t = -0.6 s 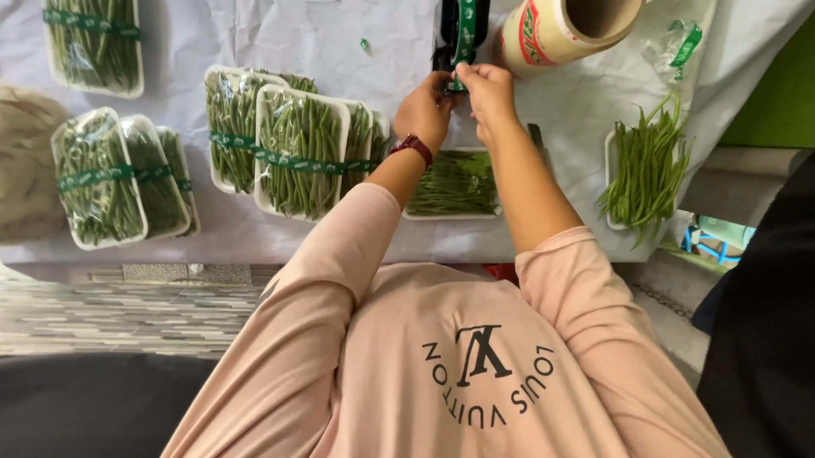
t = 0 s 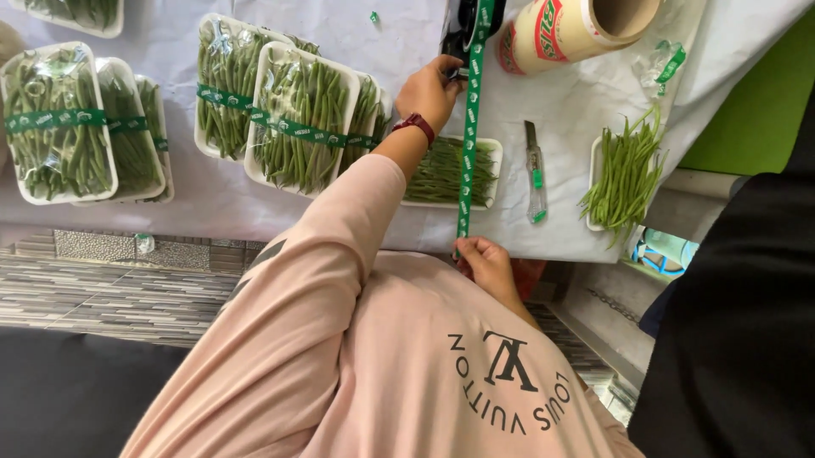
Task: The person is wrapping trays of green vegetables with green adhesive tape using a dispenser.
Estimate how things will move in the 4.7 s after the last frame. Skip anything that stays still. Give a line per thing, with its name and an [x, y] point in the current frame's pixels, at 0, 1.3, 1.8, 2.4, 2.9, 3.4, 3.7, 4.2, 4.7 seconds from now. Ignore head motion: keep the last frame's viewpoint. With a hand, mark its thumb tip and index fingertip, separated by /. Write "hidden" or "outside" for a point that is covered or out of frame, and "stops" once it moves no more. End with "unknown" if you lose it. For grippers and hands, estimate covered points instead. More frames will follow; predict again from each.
plastic-wrapped white tray of green beans: [447, 172] [447, 172] [447, 172] [447, 172] [453, 180] [508, 220] [523, 252] [518, 247] [471, 256]
strip of green printed tape: [469, 153] [457, 167] [454, 166] [450, 163] [457, 170] [504, 217] [509, 246] [518, 231] [468, 247]
left hand: [455, 84]/[461, 67] [467, 148]/[468, 95] [462, 146]/[466, 95] [459, 140]/[457, 96] [472, 147]/[458, 109] [512, 184]/[492, 172] [542, 217]/[525, 192] [529, 226]/[523, 163] [480, 225]/[474, 189]
right hand: [461, 239]/[456, 246] [451, 227]/[444, 244] [442, 219]/[437, 243] [440, 208]/[440, 235] [449, 217]/[464, 243] [521, 252]/[520, 261] [551, 247]/[555, 256] [608, 242]/[563, 219] [570, 256]/[529, 231]

